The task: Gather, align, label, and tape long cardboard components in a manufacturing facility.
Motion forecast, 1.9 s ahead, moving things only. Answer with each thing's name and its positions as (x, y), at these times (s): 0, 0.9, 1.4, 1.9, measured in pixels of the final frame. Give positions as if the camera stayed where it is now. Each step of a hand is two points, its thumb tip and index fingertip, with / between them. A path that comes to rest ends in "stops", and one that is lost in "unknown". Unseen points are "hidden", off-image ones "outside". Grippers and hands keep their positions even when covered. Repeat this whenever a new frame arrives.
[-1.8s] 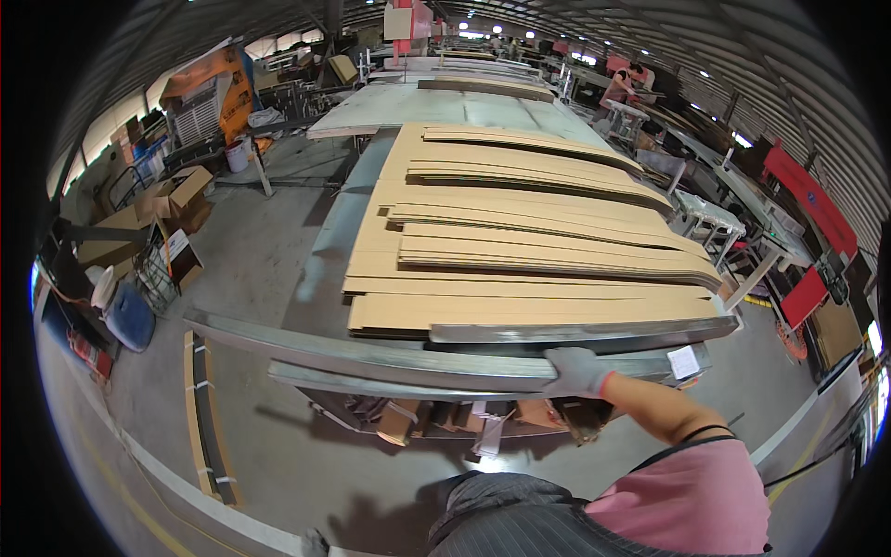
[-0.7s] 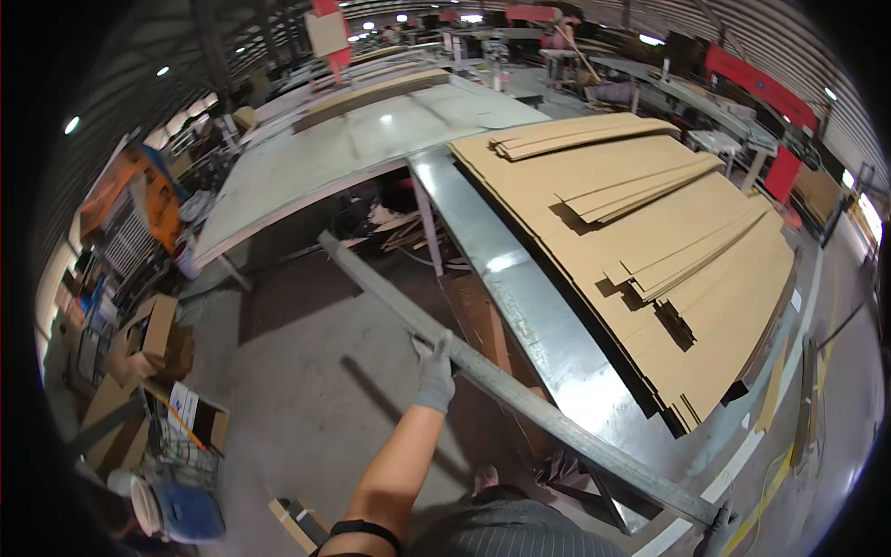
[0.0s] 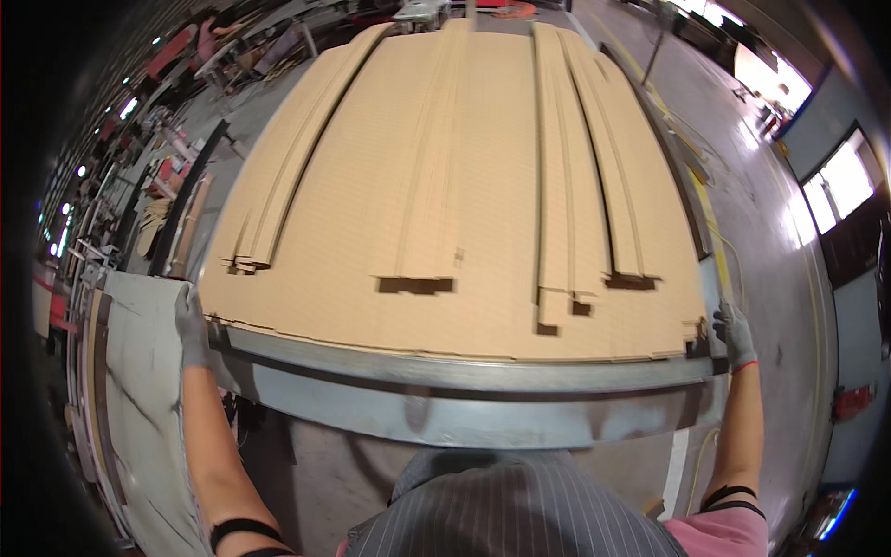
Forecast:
long square metal bar: (466, 375) (376, 414) (386, 417) (407, 415)
stack of long cardboard strips: (459, 181) (413, 186) (412, 232) (416, 239)
left hand: (194, 288)/(190, 282) (238, 236)/(233, 242) (188, 333)/(190, 333) (174, 350)/(186, 341)
right hand: (729, 309)/(723, 312) (701, 269)/(699, 274) (746, 373)/(746, 372) (739, 375)/(731, 373)

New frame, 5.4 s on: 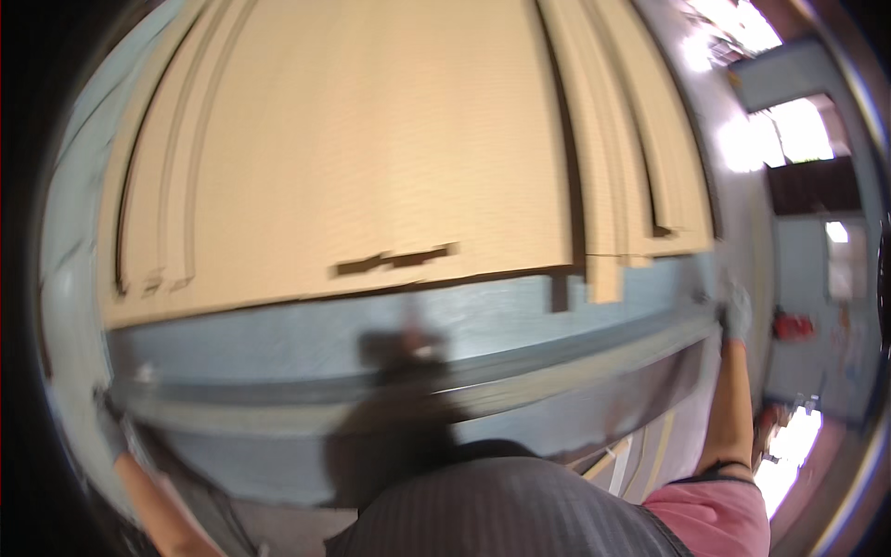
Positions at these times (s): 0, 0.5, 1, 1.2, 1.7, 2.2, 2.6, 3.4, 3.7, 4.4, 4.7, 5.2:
long square metal bar: (445, 401) (422, 405) (422, 405) (422, 405) (422, 405) (324, 313) (319, 298) (333, 267) (346, 251) (349, 290) (347, 340) (422, 397)
stack of long cardboard strips: (397, 125) (408, 98) (356, 145) (421, 146) (413, 151) (369, 128) (371, 101) (386, 79) (392, 74) (375, 94) (387, 115) (387, 115)
left hand: (100, 390)/(102, 380) (100, 249)/(113, 242) (85, 257)/(95, 257) (109, 213)/(123, 216) (106, 226)/(114, 223) (114, 314)/(116, 311) (104, 291)/(111, 281) (108, 266)/(112, 262) (107, 245)/(119, 231) (89, 283)/(97, 267) (95, 308)/(103, 299) (94, 367)/(99, 355)
right hand: (730, 294)/(735, 280) (726, 213)/(711, 221) (662, 136)/(660, 151) (692, 157)/(690, 182) (690, 180)/(690, 204) (735, 271)/(736, 266) (725, 283)/(716, 276) (719, 270)/(709, 263) (732, 284)/(723, 278) (721, 291)/(713, 283) (724, 314)/(716, 302) (720, 313)/(717, 304)

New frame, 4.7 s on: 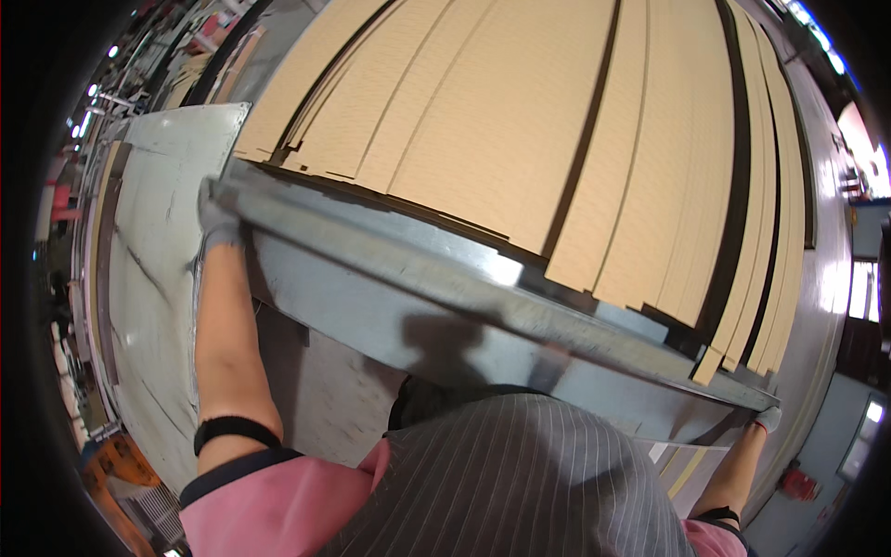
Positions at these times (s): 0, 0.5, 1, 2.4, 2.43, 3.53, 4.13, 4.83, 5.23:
long square metal bar: (494, 297) (523, 318) (493, 308) stops
stack of long cardboard strips: (543, 111) (543, 111) (543, 111) (578, 167) (577, 169) (598, 194) (603, 216) (605, 221) (572, 204)
left hand: (202, 182)/(215, 177) (177, 236)/(186, 227) (205, 211)/(195, 200) (592, 269)/(581, 222) (593, 270)/(582, 222) (597, 284)/(582, 233) (610, 276)/(583, 230) (616, 270)/(589, 224) (551, 261)/(555, 201)
right hand: (773, 397)/(771, 383) (771, 394)/(771, 385) (784, 395)/(792, 393) (604, 306)/(619, 288) (601, 302)/(615, 284) (624, 291)/(645, 256) (618, 319)/(621, 304) (619, 284)/(621, 275) (608, 328)/(621, 307)

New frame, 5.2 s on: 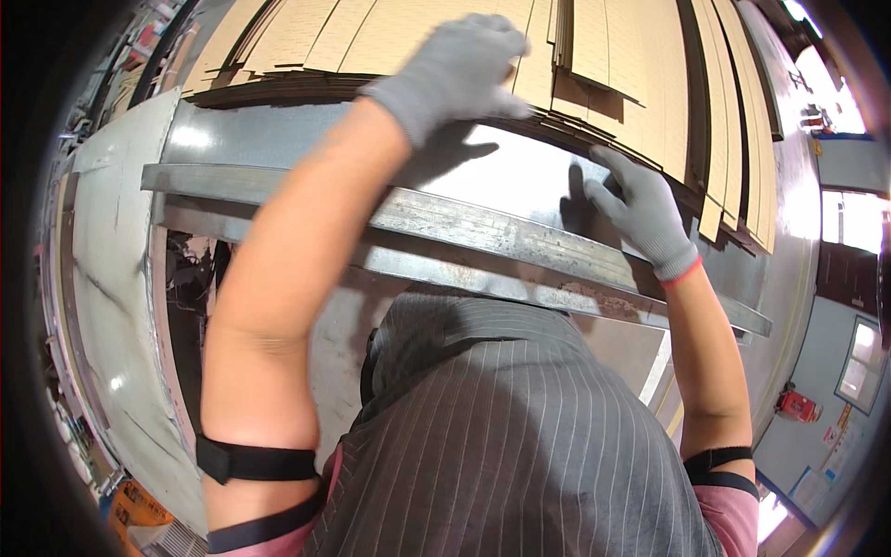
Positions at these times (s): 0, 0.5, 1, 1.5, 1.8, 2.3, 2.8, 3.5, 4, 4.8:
stack of long cardboard strips: (536, 49) (496, 48) (454, 39) (443, 43) (447, 41) (472, 60) (472, 61) (474, 71) (475, 69) (424, 43)
left hand: (520, 107)/(518, 49) (443, 85)/(441, 55) (451, 40)/(449, 18) (450, 46)/(447, 24) (451, 56)/(447, 32) (509, 112)/(521, 69) (514, 101)/(516, 71) (534, 74)/(537, 47) (530, 77)/(534, 52) (371, 70)/(371, 54)
right hand: (592, 179)/(602, 161) (541, 185)/(541, 155) (460, 106)/(464, 87) (453, 103)/(457, 75) (463, 124)/(463, 96) (562, 176)/(568, 152) unknown

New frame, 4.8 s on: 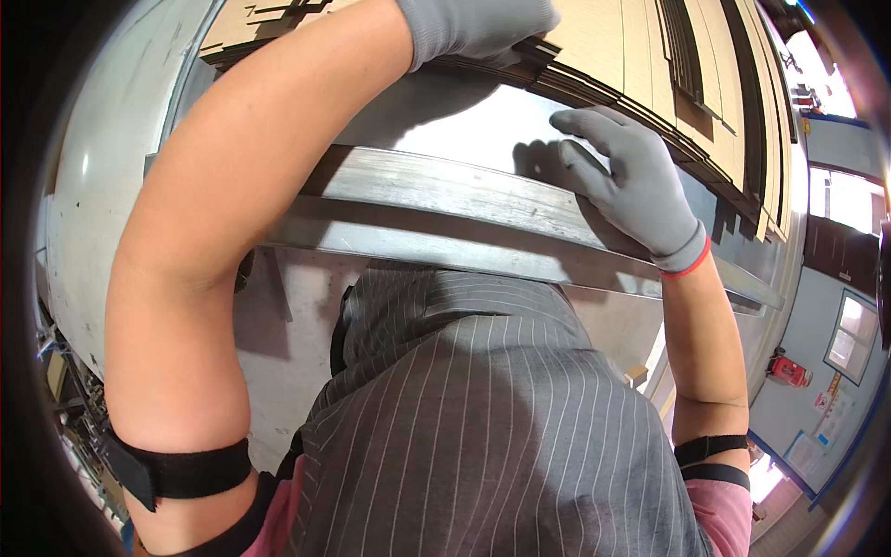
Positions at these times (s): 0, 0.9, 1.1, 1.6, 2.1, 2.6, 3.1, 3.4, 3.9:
stack of long cardboard strips: (578, 35) (582, 28) (594, 37) (580, 19) (568, 16) outside outside outside outside
left hand: (509, 47)/(506, 29) (527, 21)/outside unknown
right hand: (565, 153)/(563, 128) (505, 69)/(503, 47) (508, 68)/(510, 52) (498, 100)/(500, 83) (497, 96)/(498, 76) (504, 105)/(507, 72) (494, 114)/(502, 66) (439, 87)/(440, 72) (435, 53)/(435, 41)

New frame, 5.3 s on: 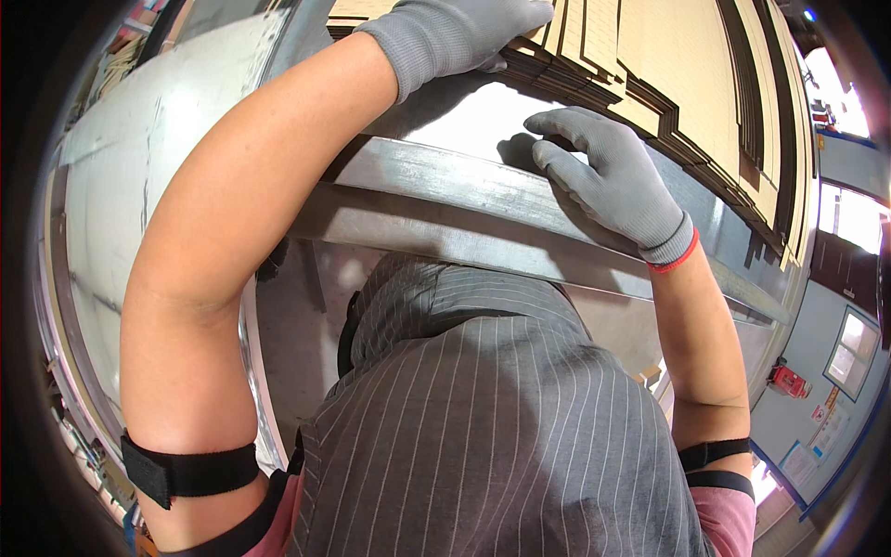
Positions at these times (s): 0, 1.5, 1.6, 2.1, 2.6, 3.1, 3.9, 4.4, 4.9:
stack of long cardboard strips: (626, 49) (626, 20) (626, 20) (618, 19) (601, 3) (593, 6) outside (719, 48) (698, 43)
left hand: (503, 53)/(523, 23) (506, 14)/outside (428, 23)/outside (421, 39)/outside outside outside (430, 26)/outside outside outside
right hand: (544, 149)/(538, 136) (514, 173)/(516, 143) (549, 177)/(540, 151) (510, 157)/(511, 136) (407, 54)/(404, 41) (430, 49)/(431, 30) (528, 165)/(523, 129) (819, 252)/(814, 248) (798, 229)/(791, 230)

